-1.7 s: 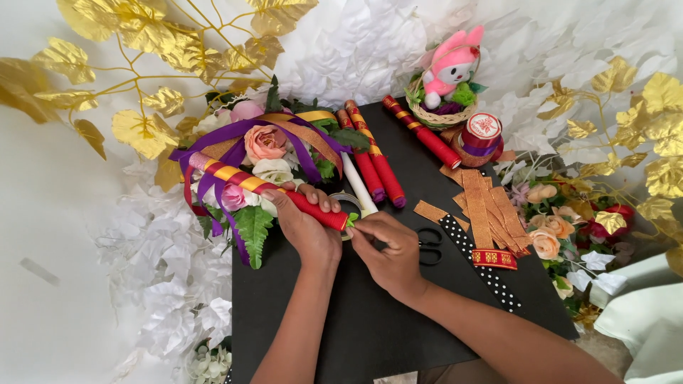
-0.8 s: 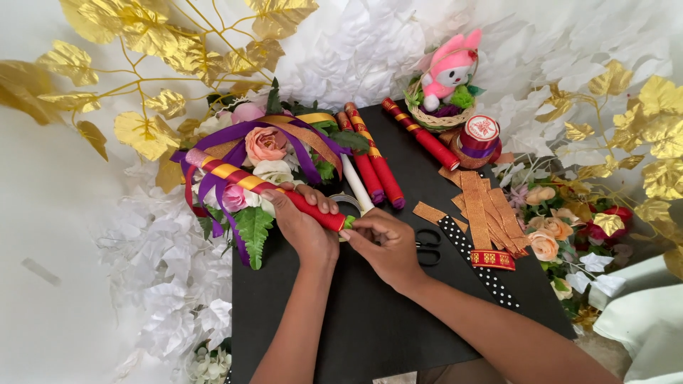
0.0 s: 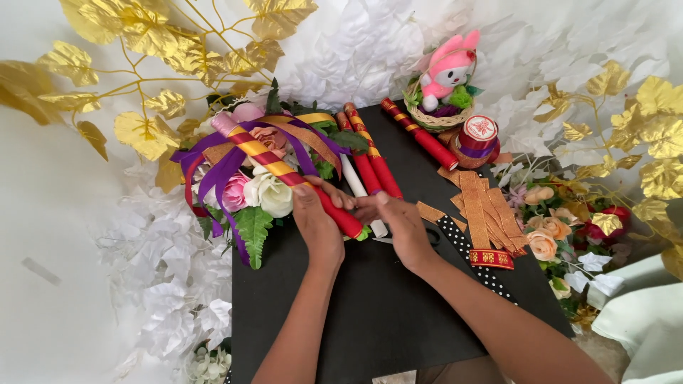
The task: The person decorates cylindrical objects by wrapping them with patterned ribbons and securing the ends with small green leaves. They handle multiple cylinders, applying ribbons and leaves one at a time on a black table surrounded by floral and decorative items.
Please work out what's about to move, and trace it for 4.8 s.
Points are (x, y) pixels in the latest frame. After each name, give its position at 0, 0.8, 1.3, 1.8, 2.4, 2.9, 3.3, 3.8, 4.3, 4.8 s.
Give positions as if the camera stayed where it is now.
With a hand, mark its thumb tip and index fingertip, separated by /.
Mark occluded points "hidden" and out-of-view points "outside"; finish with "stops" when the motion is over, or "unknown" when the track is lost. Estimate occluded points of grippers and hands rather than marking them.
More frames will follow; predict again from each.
red and gold cylinder with pink and green ends: (289, 177) (381, 143) (385, 149) stops
red and gold cylinder with patterned band: (418, 133) (418, 133) (418, 133) (418, 133) (415, 134) (413, 143) (413, 140) (370, 139) (311, 202) (325, 199)
left hand: (298, 187)/(322, 183) (358, 191)/(361, 176) (364, 193)/(371, 186) (377, 201)/(374, 191) (389, 218)/(392, 205) (386, 213)/(386, 200) (383, 206)/(383, 194) (385, 201)/(371, 176) (339, 199)/(343, 200) (360, 199)/(354, 199)
right hand: (383, 198)/(357, 205) (404, 179)/(400, 180) (401, 183)/(412, 181) (399, 167)/(406, 170) (420, 160)/(428, 149) (428, 173)/(444, 151) (429, 155)/(440, 154) (425, 162)/(411, 153) (371, 224)/(360, 214) (420, 159)/(421, 152)

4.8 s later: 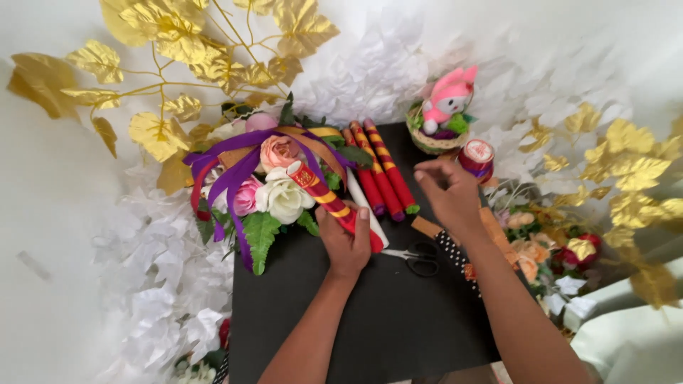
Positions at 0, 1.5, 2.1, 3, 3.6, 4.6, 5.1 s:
red and gold cylinder with patterned band: (336, 207) (338, 209) (337, 208) (334, 208) (318, 206) (297, 206) (296, 207)
small purple fabric flower: hidden hidden (451, 126) (466, 86) (386, 187) (366, 236) (366, 239)
left hand: (365, 211)/(359, 210) (367, 212)/(360, 211) (367, 211)/(361, 211) (362, 210)/(352, 203) (342, 203)/(335, 196) (296, 202)/(313, 195) (295, 203)/(313, 195)
right hand: (420, 177)/(420, 171) (443, 121)/(448, 127) (455, 125)/(455, 128) (475, 91)/(473, 94) (391, 195)/(386, 184) (375, 236)/(366, 228) (373, 242)/(367, 233)

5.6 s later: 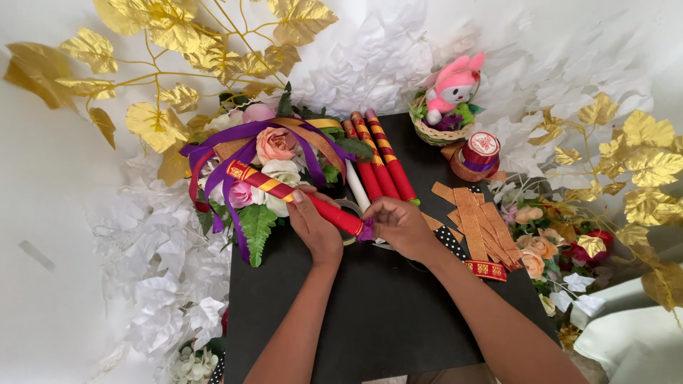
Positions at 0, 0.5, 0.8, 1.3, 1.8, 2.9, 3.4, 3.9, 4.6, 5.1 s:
red and gold cylinder with patterned band: (296, 198) (293, 199) (292, 197) (294, 198) (296, 197) (296, 196) (295, 196) (295, 196) (298, 195) (337, 216)
small purple fabric flower: (367, 230) (365, 229) (363, 233) (361, 232) (361, 235) (360, 230) (360, 232) (360, 228) (371, 211) (396, 176)
left hand: (295, 194)/(314, 190) (295, 194)/(313, 193) (293, 194)/(312, 192) (294, 193)/(312, 193) (296, 192)/(315, 191) (296, 191)/(314, 192) (294, 192)/(314, 192) (297, 189)/(315, 193) (304, 188)/(315, 188) (363, 195)/(365, 187)
right hand: (370, 230)/(366, 219) (367, 228)/(363, 218) (367, 225)/(363, 221) (366, 225)/(366, 220) (368, 231)/(365, 223) (364, 227)/(364, 221) (365, 230)/(361, 218) (361, 229)/(362, 223) (375, 206)/(366, 204) (401, 183)/(396, 182)

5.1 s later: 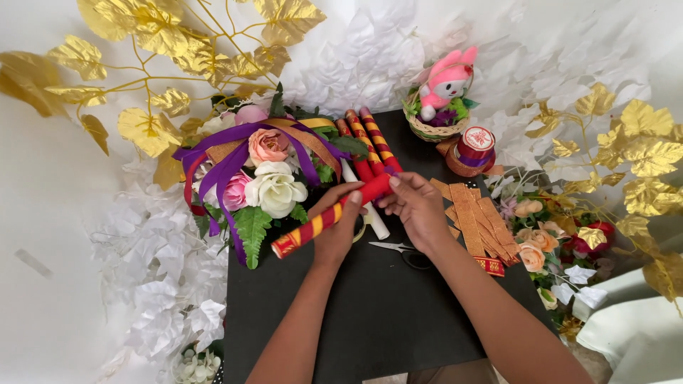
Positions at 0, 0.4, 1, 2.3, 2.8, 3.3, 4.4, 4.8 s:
red and gold cylinder with patterned band: (333, 215) (343, 223) (352, 229) stops
left hand: (358, 194)/(360, 186) (376, 202)/(371, 188) (385, 207)/(380, 193) (388, 207)/(382, 191) (385, 207)/(379, 191) stops

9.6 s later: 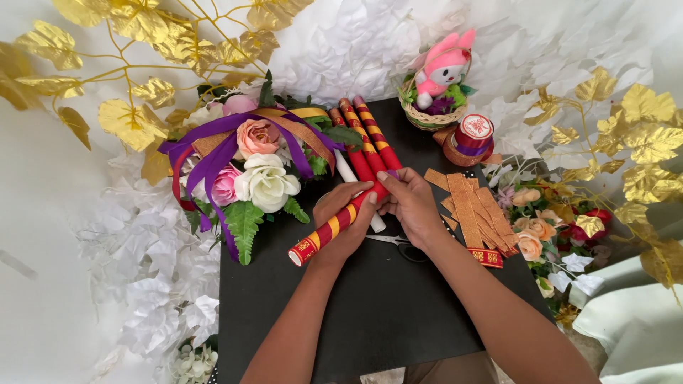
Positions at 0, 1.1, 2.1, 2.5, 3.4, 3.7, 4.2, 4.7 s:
red and gold cylinder with patterned band: (341, 219) (338, 220) (339, 219) (338, 219) (334, 218) (331, 215) (308, 200) (312, 202)
small purple fabric flower: (392, 173) (391, 174) (392, 175) (392, 174) (390, 176) (390, 174) (377, 181) (381, 181)
left hand: (375, 195)/(371, 184) (374, 194)/(370, 182) (373, 194)/(369, 183) (372, 194)/(369, 182) (369, 193)/(367, 183) (362, 193)/(363, 182) (313, 177)/(336, 178) (324, 178)/(343, 182)

